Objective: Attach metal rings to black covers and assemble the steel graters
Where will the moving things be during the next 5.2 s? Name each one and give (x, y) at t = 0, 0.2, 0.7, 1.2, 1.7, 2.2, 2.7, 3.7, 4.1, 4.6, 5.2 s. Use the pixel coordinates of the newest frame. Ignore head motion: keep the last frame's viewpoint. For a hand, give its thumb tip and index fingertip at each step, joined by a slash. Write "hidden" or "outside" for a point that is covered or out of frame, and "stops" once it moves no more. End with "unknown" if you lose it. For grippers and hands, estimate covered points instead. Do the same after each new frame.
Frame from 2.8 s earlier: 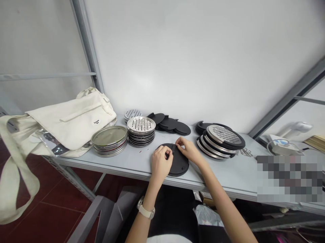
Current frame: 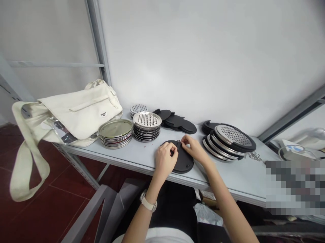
right hand: (183, 143)/(183, 144) (182, 143)/(182, 144) (183, 142)/(182, 143) (183, 142)/(182, 143) (183, 142)/(182, 144) (183, 142)/(179, 143) (183, 142)/(178, 141) stops

